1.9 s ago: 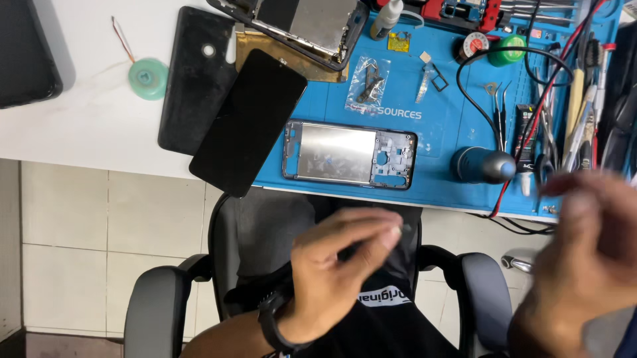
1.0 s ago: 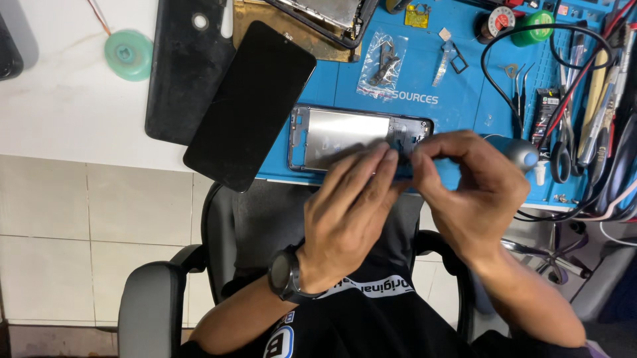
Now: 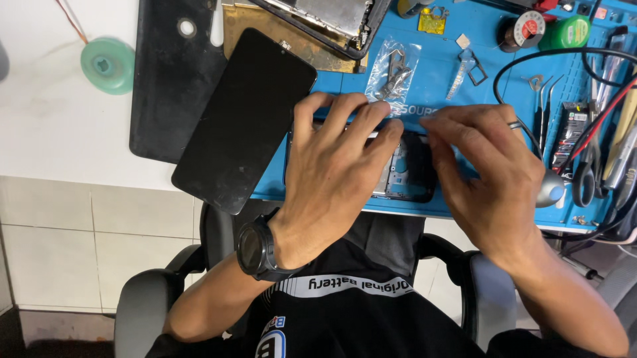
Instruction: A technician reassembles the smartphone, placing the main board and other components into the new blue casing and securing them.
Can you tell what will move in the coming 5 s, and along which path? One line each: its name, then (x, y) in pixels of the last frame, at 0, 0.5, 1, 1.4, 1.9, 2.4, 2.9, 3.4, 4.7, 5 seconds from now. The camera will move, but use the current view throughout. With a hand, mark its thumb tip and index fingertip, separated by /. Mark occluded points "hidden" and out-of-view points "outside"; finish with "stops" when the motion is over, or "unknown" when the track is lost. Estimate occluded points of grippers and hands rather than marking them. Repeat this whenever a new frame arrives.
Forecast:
tiny phone side button: (420, 121) (406, 128) hidden hidden hidden (395, 130) (393, 130) (391, 129) hidden hidden
left hand: (377, 129)/(394, 124) (373, 123)/(387, 126) (376, 116)/(383, 134) (376, 124)/(379, 143) (380, 129)/(383, 143) (383, 127)/(386, 123) (370, 119)/(383, 124) (380, 121)/(383, 124) (365, 146)/(375, 132) (343, 128)/(380, 91)
right hand: (435, 128)/(426, 121) (411, 130)/(414, 125) (414, 130)/(403, 129) (415, 134)/(405, 130) (408, 143)/(409, 119) (406, 127)/(409, 132) (400, 132)/(408, 130) (401, 131)/(406, 126) (429, 172)/(419, 157) (416, 237)/(395, 240)

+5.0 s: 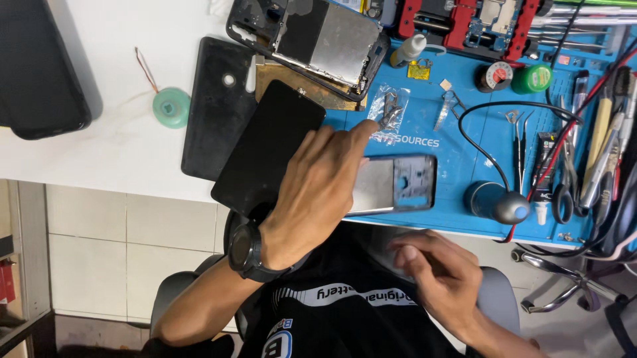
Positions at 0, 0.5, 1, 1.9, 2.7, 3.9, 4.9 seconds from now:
blue phone casing with metal plate: (370, 185) (379, 180) (373, 207) (348, 173) (350, 173) (347, 174) (346, 180)
black smartphone screen assembly: (266, 149) (266, 149) (274, 149) (354, 200) (352, 197) stops
left hand: (346, 153)/(374, 125) (346, 211)/(313, 188) (287, 186)/(232, 152) (352, 242)/(338, 211) (352, 229)/(336, 203) (340, 229)/(332, 208) (331, 216)/(330, 189)
right hand: (409, 245)/(393, 248) (398, 204)/(393, 180) (381, 237)/(401, 239) (394, 233)/(386, 171) (393, 222)/(382, 166) (403, 225)/(383, 173) (386, 174)/(376, 145)

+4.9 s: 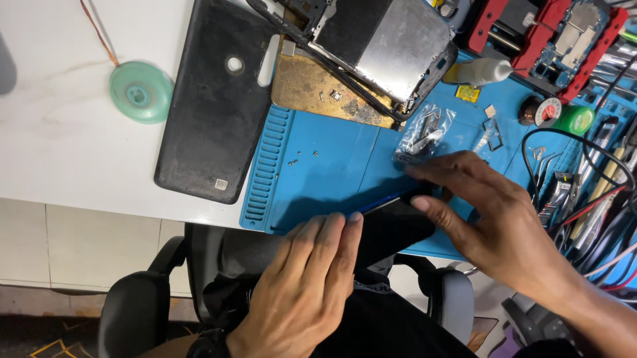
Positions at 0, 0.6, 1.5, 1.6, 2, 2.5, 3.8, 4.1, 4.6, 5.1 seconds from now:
blue phone casing with metal plate: (373, 209) (321, 330) (337, 351) (337, 351) (343, 354) (338, 351) (336, 353) (336, 356) stops
black smartphone screen assembly: (378, 231) (321, 335) (337, 354) (337, 355) (343, 357) (338, 354) (337, 357) stops
left hand: (355, 253)/(355, 218) outside/(312, 315) (326, 354)/(332, 347) (328, 356)/(333, 346) outside/(337, 352) outside/(337, 351) outside/(336, 355) outside stops
right hand: (421, 209)/(409, 169) (366, 333)/(361, 319) outside/(364, 341) outside/(375, 343) outside/(356, 338) outside/(346, 344) outside/(353, 345) outside/(354, 348) outside/(352, 351) outside/(340, 352)

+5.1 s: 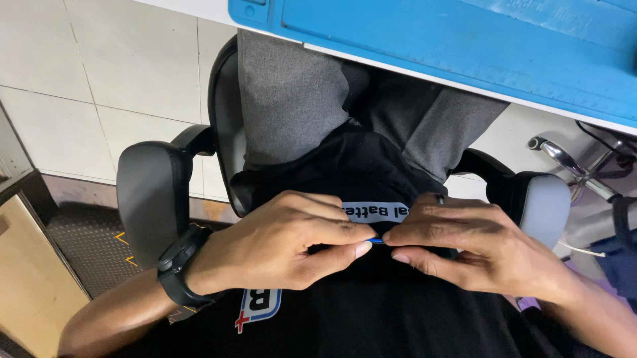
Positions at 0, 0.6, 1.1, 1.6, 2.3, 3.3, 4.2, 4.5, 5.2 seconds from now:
blue phone casing with metal plate: (376, 241) (379, 210) (385, 182) (347, 202) (310, 177) (353, 170) (355, 160) (353, 164) (354, 191)
black smartphone screen assembly: (377, 245) (386, 230) (389, 213) (345, 220) (302, 201) (336, 190) (338, 193) (335, 206) (336, 209)
left hand: (368, 248)/(375, 245) (363, 233)/(365, 213) (349, 225)/(350, 207) (383, 246)/(375, 241) (378, 226)/(373, 227) (395, 223)/(394, 203) (398, 216)/(397, 205) (389, 219)/(391, 212) (404, 241)/(408, 212)
right hand: (403, 264)/(388, 239) (458, 244)/(466, 157) (462, 218)/(465, 185) (399, 247)/(403, 201) (380, 249)/(407, 210) (408, 237)/(425, 211) (440, 222)/(441, 210) (445, 219)/(440, 220) (404, 248)/(431, 224)

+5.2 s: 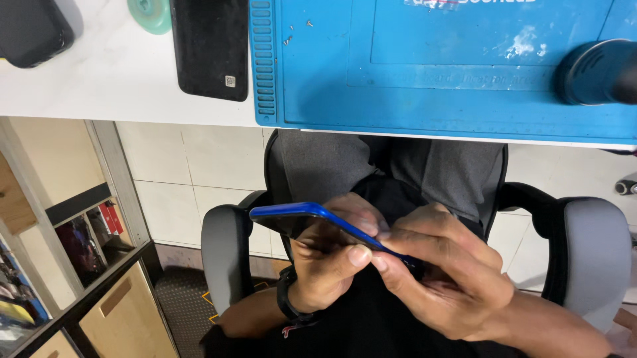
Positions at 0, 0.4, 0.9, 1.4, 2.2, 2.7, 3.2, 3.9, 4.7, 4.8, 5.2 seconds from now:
blue phone casing with metal plate: (328, 218) (333, 220) (330, 212) (346, 208) (418, 272) (386, 309) (379, 303) (379, 300) (377, 298) stops
black smartphone screen assembly: (317, 231) (319, 231) (318, 231) (335, 231) (422, 280) (386, 314) (380, 308) (379, 304) (377, 302) stops
left hand: (364, 250)/(368, 229) (366, 251)/(371, 235) (369, 254)/(375, 244) (386, 263)/(393, 255) (409, 295)/(388, 279) (360, 315)/(395, 296) (360, 301)/(387, 309) (366, 292)/(399, 291) (362, 282)/(374, 307) (364, 272)/(329, 290) (365, 278)/(347, 302)
right hand: (377, 260)/(390, 238) (380, 260)/(393, 233) (378, 262)/(393, 244) (396, 265)/(414, 246) (460, 281)/(469, 201) (425, 324)/(419, 295) (422, 309)/(408, 295) (413, 301)/(395, 283) (412, 302)/(391, 281) stops

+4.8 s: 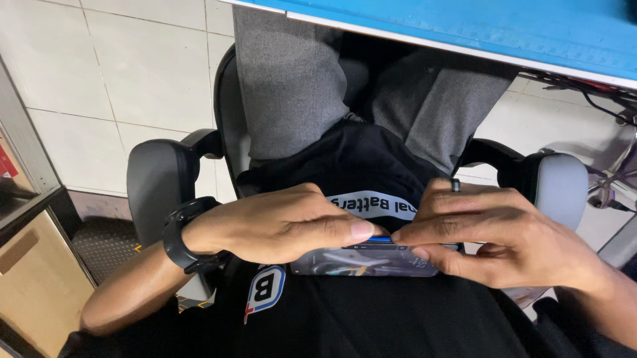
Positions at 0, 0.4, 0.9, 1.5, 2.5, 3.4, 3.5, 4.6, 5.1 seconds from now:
blue phone casing with metal plate: (376, 257) (373, 257) (381, 247) (451, 255) (367, 267) (389, 268) (391, 271) (393, 266) (397, 265)
black smartphone screen assembly: (376, 261) (373, 262) (381, 253) (451, 264) (367, 273) (389, 273) (391, 276) (393, 271) (397, 270)
left hand: (365, 228)/(316, 249) (365, 234)/(336, 261) (362, 233)/(400, 234) (431, 257)/(458, 245) (330, 260)/(316, 218) (362, 261)/(329, 238) (356, 262)/(330, 238) (361, 260)/(330, 247) (368, 263)/(335, 264)
right hand: (419, 259)/(397, 240) (416, 260)/(392, 239) (427, 245)/(414, 194) (540, 242)/(556, 201) (444, 293)/(427, 258) (445, 295)/(434, 256) (445, 297)/(434, 261) (443, 294)/(434, 257) (436, 290)/(431, 258)

